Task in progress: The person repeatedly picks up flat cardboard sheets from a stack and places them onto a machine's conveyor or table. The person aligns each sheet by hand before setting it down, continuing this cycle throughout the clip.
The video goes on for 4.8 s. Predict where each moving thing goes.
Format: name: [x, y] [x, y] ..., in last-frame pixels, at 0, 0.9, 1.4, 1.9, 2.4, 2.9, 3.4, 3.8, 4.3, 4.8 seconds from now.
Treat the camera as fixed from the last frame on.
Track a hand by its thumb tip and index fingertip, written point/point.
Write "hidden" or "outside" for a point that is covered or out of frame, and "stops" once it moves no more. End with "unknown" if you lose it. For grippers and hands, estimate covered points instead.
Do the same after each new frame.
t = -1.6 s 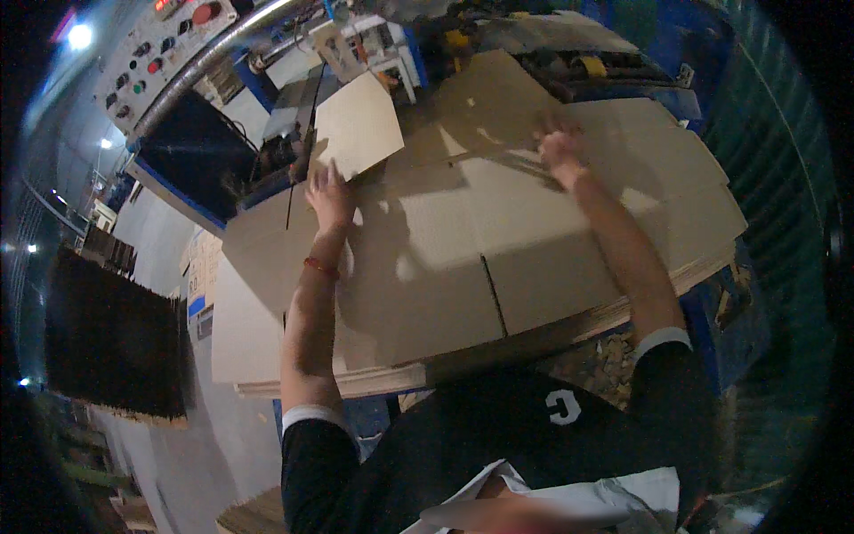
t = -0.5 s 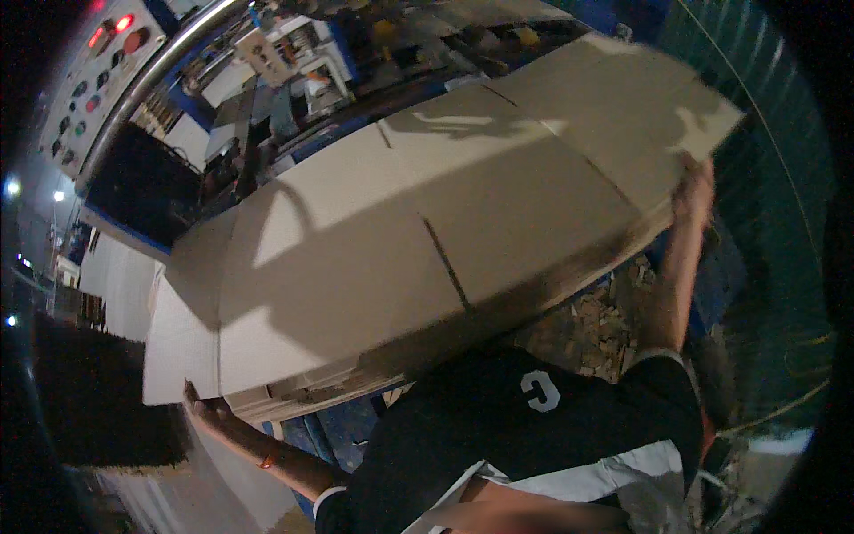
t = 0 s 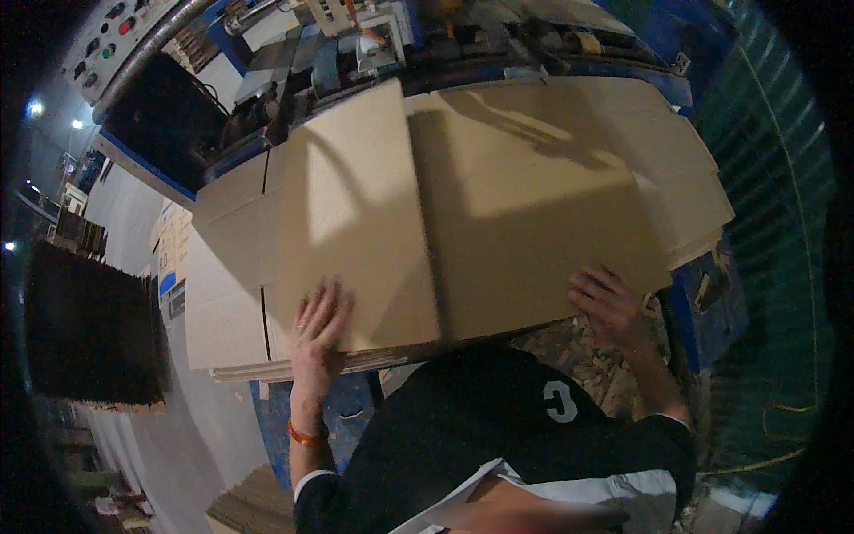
slotted cardboard sheet: [460, 214] [429, 99] hidden hidden hidden hidden hidden hidden hidden hidden
slotted cardboard sheet: [233, 267] [233, 267] [422, 211] [378, 224] [428, 237] [425, 190] [411, 113] [379, 55] hidden hidden
slotted cardboard sheet: hidden hidden hidden hidden [220, 276] [220, 276] [220, 276] [220, 276] [385, 237] [408, 239]
left hand: [335, 335]/[346, 301] [323, 167]/[302, 126] [235, 334]/[210, 358] [183, 352]/[181, 348] [300, 347]/[288, 319] [318, 315]/[333, 275] [332, 181]/[326, 146] [255, 256]/[220, 252] [221, 329]/[195, 348] [214, 348]/[202, 335]
right hand: [588, 307]/[576, 295] [513, 142]/[514, 105] [678, 225]/[695, 220] [726, 199]/[724, 198] [600, 310]/[588, 295] [585, 258]/[568, 232] [541, 147]/[531, 122] [608, 188]/[618, 151] [689, 205]/[714, 207] [721, 243]/[734, 226]

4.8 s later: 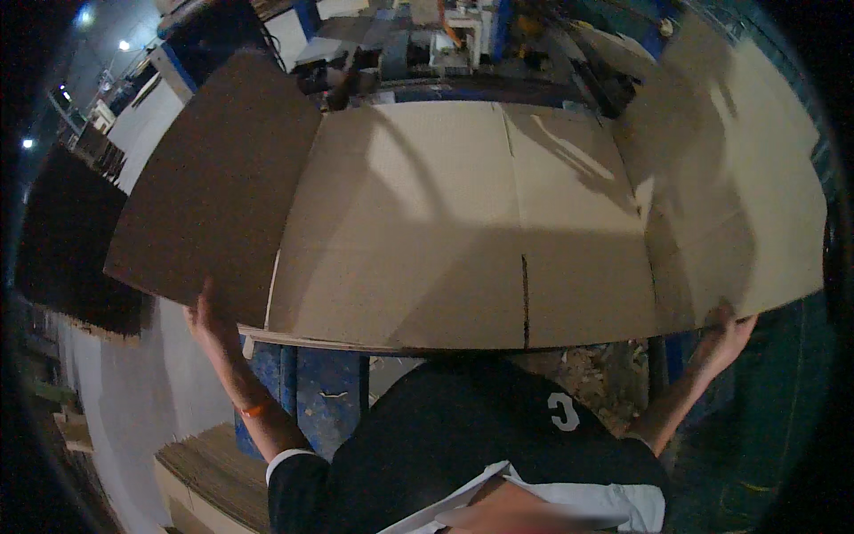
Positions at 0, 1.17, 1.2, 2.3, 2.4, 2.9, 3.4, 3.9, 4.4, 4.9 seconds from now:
slotted cardboard sheet: [460, 227] [491, 98] [497, 89] hidden hidden hidden hidden hidden hidden hidden
slotted cardboard sheet: hidden [489, 223] [489, 223] [485, 221] [489, 234] [491, 218] [480, 209] [484, 209] [494, 191] [500, 176]
left hand: [217, 292]/[208, 276] [374, 155]/[378, 108] [369, 160]/[369, 111] [199, 278]/[188, 267] [200, 298]/[195, 283] [353, 312]/[379, 284] [298, 185]/[292, 174] [323, 158]/[319, 166] [353, 216]/[330, 183] [386, 288]/[395, 241]
right hand: [725, 302]/[739, 290] [574, 169]/[580, 137] [577, 175]/[585, 142] [748, 287]/[755, 274] [730, 323]/[747, 312] [588, 332]/[575, 316] [649, 191]/[645, 190] [633, 193]/[637, 184] [642, 243]/[664, 203] [619, 286]/[632, 236]

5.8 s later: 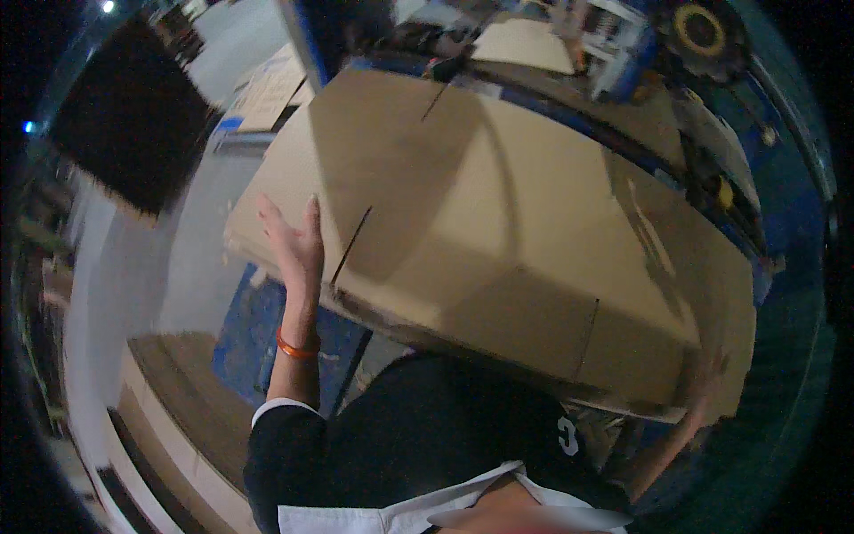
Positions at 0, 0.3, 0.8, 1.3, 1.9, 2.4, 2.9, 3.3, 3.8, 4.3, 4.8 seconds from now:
slotted cardboard sheet: [500, 240] [480, 254] [464, 253] [549, 85] [473, 227] [528, 300] [549, 324] [534, 286] [550, 269] stops
left hand: [324, 199]/[272, 185] [313, 222]/[260, 222] [279, 210]/[244, 200] [219, 203]/[239, 181] [241, 225]/[283, 199] [192, 178]/[235, 156] [250, 182]/[257, 172] [340, 282]/[362, 255] [370, 288]/[411, 278] [370, 280]/[412, 257] [394, 309]/[428, 295]
right hand: [694, 358]/[711, 342] [627, 375]/[651, 345] [600, 378]/[625, 332] [814, 296]/[822, 270] [740, 135]/[738, 128] [596, 425]/[624, 393] [699, 503]/[719, 509] [550, 431]/[552, 408] [577, 415]/[575, 395] [514, 384]/[506, 359] [512, 393]/[518, 358]

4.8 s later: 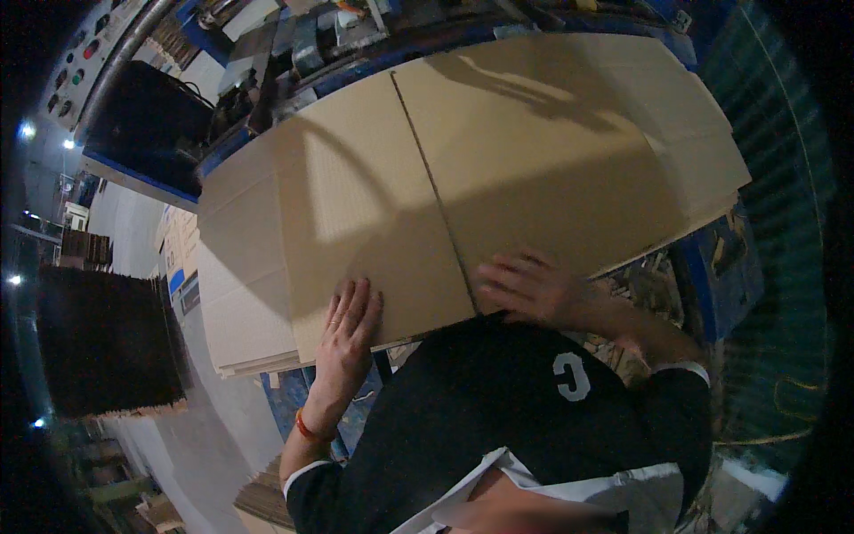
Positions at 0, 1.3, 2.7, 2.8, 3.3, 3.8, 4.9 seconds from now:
slotted cardboard sheet: [454, 187] [425, 41] hidden hidden hidden hidden hidden
slotted cardboard sheet: [240, 260] [240, 260] [441, 200] [454, 204] [436, 157] [410, 59] hidden
slotted cardboard sheet: hidden hidden [687, 132] [687, 132] [687, 132] [687, 132] [456, 193]
left hand: [365, 323]/[378, 292] [295, 162]/[270, 136] [263, 336]/[253, 319] [310, 331]/[302, 305] [327, 292]/[337, 253] [300, 158]/[294, 119] [206, 333]/[197, 329]
right hand: [514, 314]/[490, 284] [500, 96]/[506, 77] [637, 274]/[633, 251] [604, 285]/[595, 268] [595, 220]/[583, 187] [530, 91]/[530, 68] [758, 162]/[760, 143]

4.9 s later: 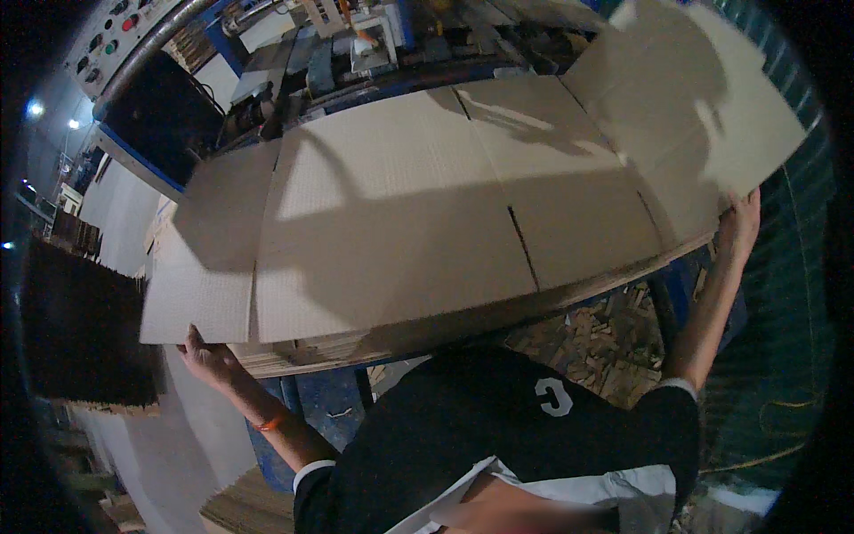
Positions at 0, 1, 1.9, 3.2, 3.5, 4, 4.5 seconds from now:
slotted cardboard sheet: [447, 214] [427, 155] [429, 45] hidden hidden hidden hidden
slotted cardboard sheet: hidden [455, 264] [455, 264] [424, 208] [413, 213] [401, 211] [401, 204]
left hand: [191, 331]/[183, 326] [322, 258]/[333, 223] [235, 269]/[210, 254] [228, 351]/[227, 358] [217, 354]/[217, 353] [203, 326]/[175, 335] [196, 346]/[177, 346]
right hand: [732, 189]/[734, 173] [560, 218]/[553, 169] [682, 157]/[690, 157] [698, 229]/[708, 225] [717, 191]/[727, 188] [731, 156]/[735, 160] [735, 144]/[738, 140]

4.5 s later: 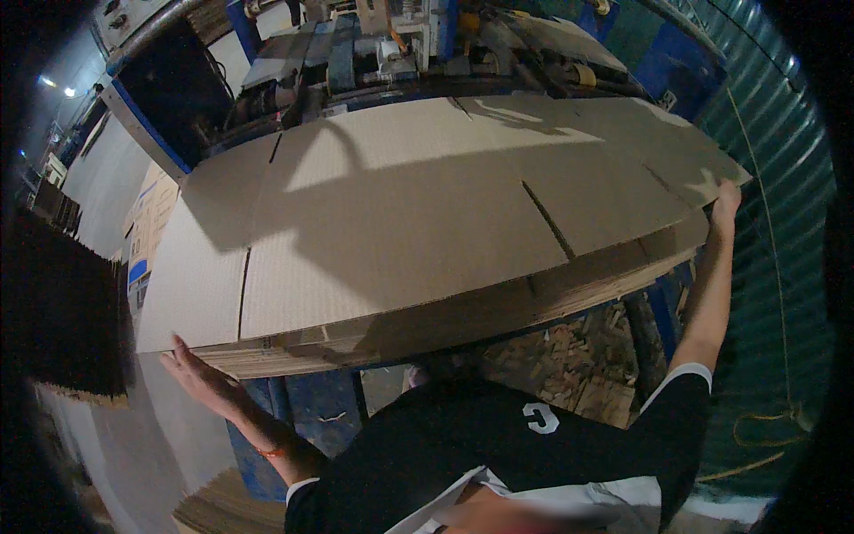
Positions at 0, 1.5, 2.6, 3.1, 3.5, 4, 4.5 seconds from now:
slotted cardboard sheet: [434, 200] [444, 136] hidden hidden hidden hidden hidden
slotted cardboard sheet: hidden [457, 251] [472, 208] [449, 227] [457, 221] [451, 205] [430, 123]
left hand: [187, 335]/[164, 334] [346, 219]/[356, 170] [204, 314]/[181, 317] [198, 339]/[182, 338] [256, 315]/[246, 294] [335, 316]/[355, 281] [334, 188]/[329, 152]
right hand: [722, 174]/[724, 171] [533, 202]/[524, 159] [709, 216]/[709, 211] unknown

